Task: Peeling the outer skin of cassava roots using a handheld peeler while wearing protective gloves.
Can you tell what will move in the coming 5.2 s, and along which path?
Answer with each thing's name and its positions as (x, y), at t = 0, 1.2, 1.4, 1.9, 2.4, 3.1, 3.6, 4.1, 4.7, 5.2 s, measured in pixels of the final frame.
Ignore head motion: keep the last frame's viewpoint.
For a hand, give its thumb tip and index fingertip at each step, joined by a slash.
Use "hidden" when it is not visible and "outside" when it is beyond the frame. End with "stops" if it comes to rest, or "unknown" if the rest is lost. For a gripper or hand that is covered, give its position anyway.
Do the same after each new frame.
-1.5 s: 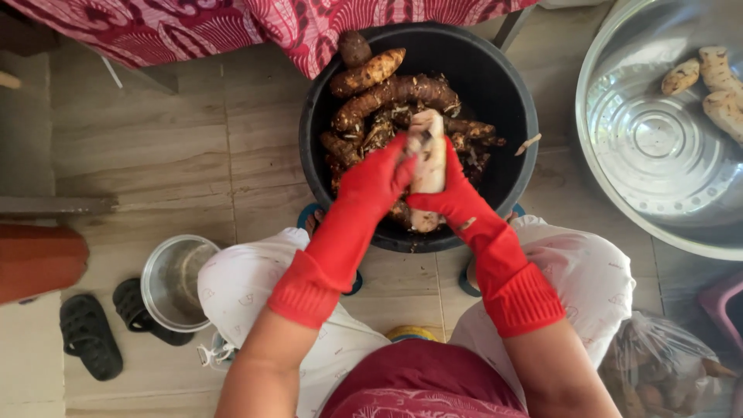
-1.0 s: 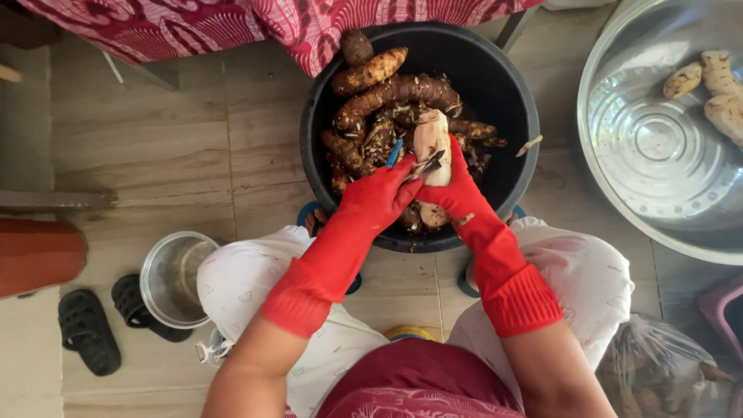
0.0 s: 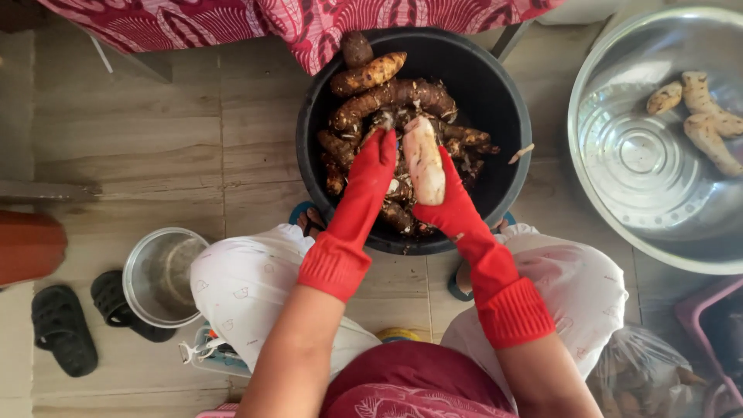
long peeled cassava root: (424, 165) (421, 159) (431, 163) (431, 166) (426, 171) (436, 168) (439, 174) (433, 166) (432, 166) (428, 163)
metal peeler with yellow handle: (383, 130) (388, 111) (366, 104) (396, 172) (384, 181) (387, 168) (389, 167) (391, 150) (395, 148) (391, 160)
left hand: (392, 130)/(387, 128) (429, 126)/(402, 109) (387, 101)/(391, 109) (398, 195)/(407, 128) (393, 183)/(404, 140) (397, 183)/(412, 135) (401, 175)/(414, 126) (382, 160)/(387, 152) (382, 158)/(387, 151) (391, 168)/(395, 162)
right hand: (416, 208)/(440, 146) (403, 194)/(427, 143) (409, 194)/(436, 144) (411, 202)/(432, 143) (408, 209)/(423, 150) (411, 204)/(433, 150) (410, 205)/(427, 154) (409, 197)/(430, 150) (411, 201)/(434, 146) (413, 198)/(428, 142)

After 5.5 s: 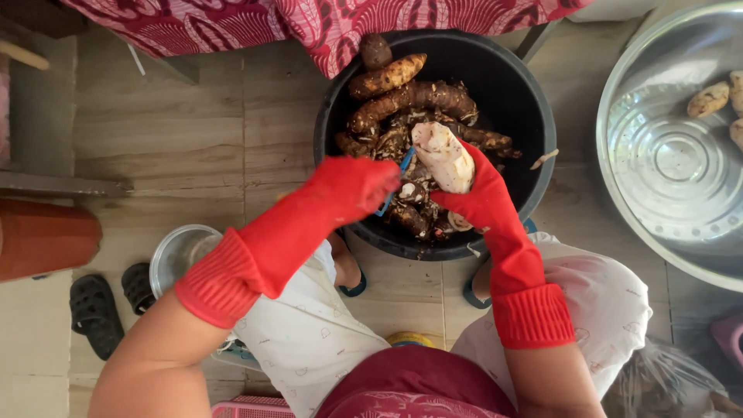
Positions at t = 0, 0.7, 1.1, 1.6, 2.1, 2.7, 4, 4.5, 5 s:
long peeled cassava root: (448, 166) (443, 187) (435, 191) (445, 184) (448, 182) (448, 182) (447, 184) (448, 178) (445, 178)
metal peeler with yellow handle: (398, 166) (385, 160) (387, 165) (383, 176) (404, 180) (396, 160) (411, 147) (412, 150) (416, 166)
left hand: (385, 191)/(392, 186) (372, 161)/(372, 161) (377, 171)/(392, 161) (372, 177)/(381, 173) (394, 185)/(412, 162) (376, 170)/(408, 145) (405, 166)/(413, 137) (402, 167)/(407, 134) (411, 174)/(418, 140)
right hand: (427, 202)/(449, 147) (419, 221)/(429, 158) (421, 224)/(436, 162) (418, 213)/(440, 154) (417, 211)/(444, 152) (420, 211)/(447, 152) (421, 205)/(440, 156) (417, 200)/(453, 148) (427, 210)/(453, 154)

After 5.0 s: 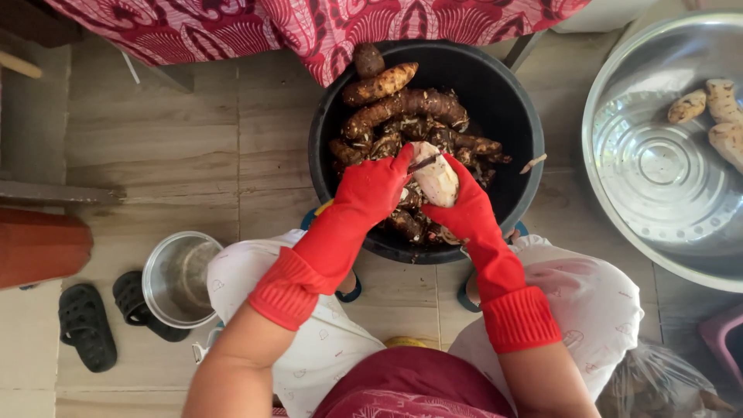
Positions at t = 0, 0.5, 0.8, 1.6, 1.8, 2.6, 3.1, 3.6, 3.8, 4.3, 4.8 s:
long peeled cassava root: (437, 180) (429, 187) (460, 187) (603, 192) (605, 186) (672, 121) stops
metal peeler with yellow handle: (409, 170) (381, 172) (363, 174) (383, 142) (382, 139) (375, 136) (379, 133) (398, 147) (399, 154) (416, 102) (437, 86)
short thick brown cassava root: hidden hidden hidden hidden hidden hidden hidden (417, 226) (409, 222) (463, 107) (466, 114)
left hand: (404, 177)/(410, 145) (392, 170)/(388, 151) (388, 154)/(380, 143) (395, 144)/(390, 130) (395, 137)/(391, 123) (382, 146)/(375, 126) (371, 145)/(371, 126) (400, 155)/(398, 136) (393, 162)/(393, 138) (407, 112)/(413, 55) (461, 114)/(450, 34)
right hand: (420, 212)/(444, 158) (420, 219)/(435, 162) (445, 176)/(464, 159) (615, 190)/(607, 186) (628, 175)/(614, 174) (426, 192)/(432, 174) (408, 205)/(421, 189) (406, 214)/(427, 206) (402, 209)/(421, 198) (478, 88)/(451, 92) (461, 97)/(466, 76)

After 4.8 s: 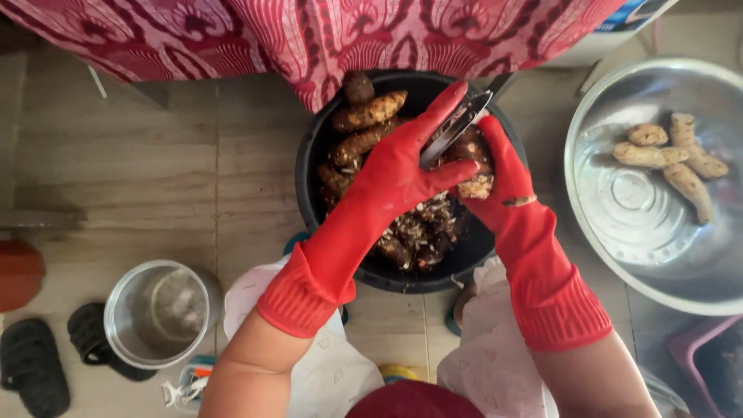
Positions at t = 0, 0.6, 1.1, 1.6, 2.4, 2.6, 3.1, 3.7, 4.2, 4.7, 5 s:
metal peeler with yellow handle: (447, 137) (457, 158) (456, 143) (457, 142) (465, 163) (458, 141) (467, 150) (410, 119) (430, 108) (432, 125) (439, 135)
short thick brown cassava root: (470, 160) (476, 146) (473, 152) (473, 157) (471, 147) (472, 147) (473, 149) (474, 132) (470, 149) (458, 169) (459, 171)
left hand: (470, 164)/(462, 88) (476, 171)/(482, 119) (480, 194)/(465, 99) (476, 194)/(467, 99) (481, 180)/(475, 114) (479, 186)/(460, 95) (480, 179)/(474, 111) (410, 124)/(406, 106) (422, 120)/(410, 103) (451, 142)/(423, 118) (453, 150)/(429, 139)
right hand: (467, 144)/(469, 121) (471, 129)/(472, 99) (468, 128)/(461, 103) (482, 119)/(455, 118) (489, 120)/(466, 112) (487, 116)/(465, 107) (492, 115)/(468, 106) (510, 114)/(479, 103) (492, 116)/(456, 115) (473, 126)/(455, 128) (472, 131)/(457, 136)

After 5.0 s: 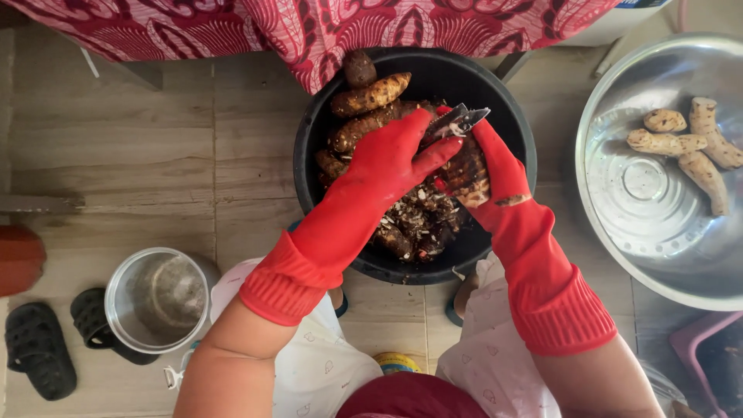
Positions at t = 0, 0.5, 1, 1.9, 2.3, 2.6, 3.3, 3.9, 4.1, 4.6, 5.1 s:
metal peeler with yellow handle: (443, 128) (439, 125) (435, 144) (438, 137) (437, 127) (433, 128) (438, 140) (431, 152) (433, 144) (408, 111) (449, 161)
short thick brown cassava root: (464, 166) (464, 165) (463, 167) (474, 176) (479, 162) (482, 164) (485, 171) (479, 182) (483, 176) (478, 149) (489, 141)
left hand: (458, 144)/(432, 131) (460, 140)/(429, 128) (460, 150)/(437, 150) (448, 158)/(421, 143) (438, 137)/(439, 151) (454, 150)/(424, 131) (458, 168)/(419, 151) (451, 163)/(421, 157) (450, 152)/(432, 162) (412, 121)/(396, 129) (418, 174)/(456, 124)
right hand: (479, 123)/(463, 128) (480, 118)/(465, 129) (466, 114)/(451, 125) (476, 123)/(446, 147) (483, 111)/(451, 136) (481, 120)/(449, 143) (484, 127)/(445, 147) (470, 134)/(444, 161) (476, 126)/(446, 155) (496, 110)/(453, 114) (512, 101)/(476, 105)

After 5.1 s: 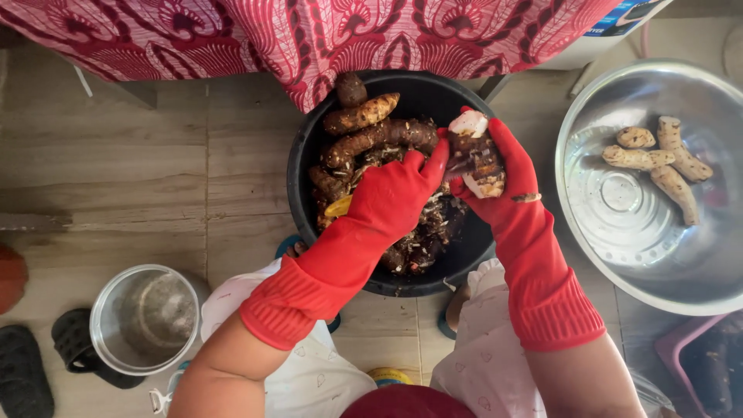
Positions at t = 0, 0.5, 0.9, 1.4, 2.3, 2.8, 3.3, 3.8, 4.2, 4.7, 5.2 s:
metal peeler with yellow handle: (439, 173) (444, 157) (445, 169) (443, 166) (434, 162) (393, 185) (370, 197) (356, 206) stops
blue plastic peeler: (370, 223) (370, 223) (370, 223) (370, 223) (370, 223) (370, 223) (370, 223) (413, 202) (439, 222) outside hidden
short thick brown cassava root: (476, 154) (469, 165) (484, 155) (483, 165) (471, 168) (488, 161) (499, 151) (510, 151) (514, 148) (457, 192) (458, 221)
left hand: (411, 186)/(445, 139) (427, 180)/(440, 135) (422, 185)/(446, 131) (426, 170)/(444, 125) (411, 173)/(437, 120) (371, 190)/(359, 176) (373, 208)/(372, 200) (374, 221)/(374, 215) (386, 205)/(384, 194) (420, 193)/(412, 175) (424, 230)/(424, 231)
right hand: (495, 117)/(463, 122) (488, 131)/(461, 139) (498, 121)/(471, 127) (491, 126)/(457, 138) (476, 133)/(452, 151) (506, 129)/(467, 130) (523, 133)/(499, 118) (531, 133)/(504, 128) (524, 132)/(516, 120) (507, 175)/(484, 159) (482, 205)/(457, 195)

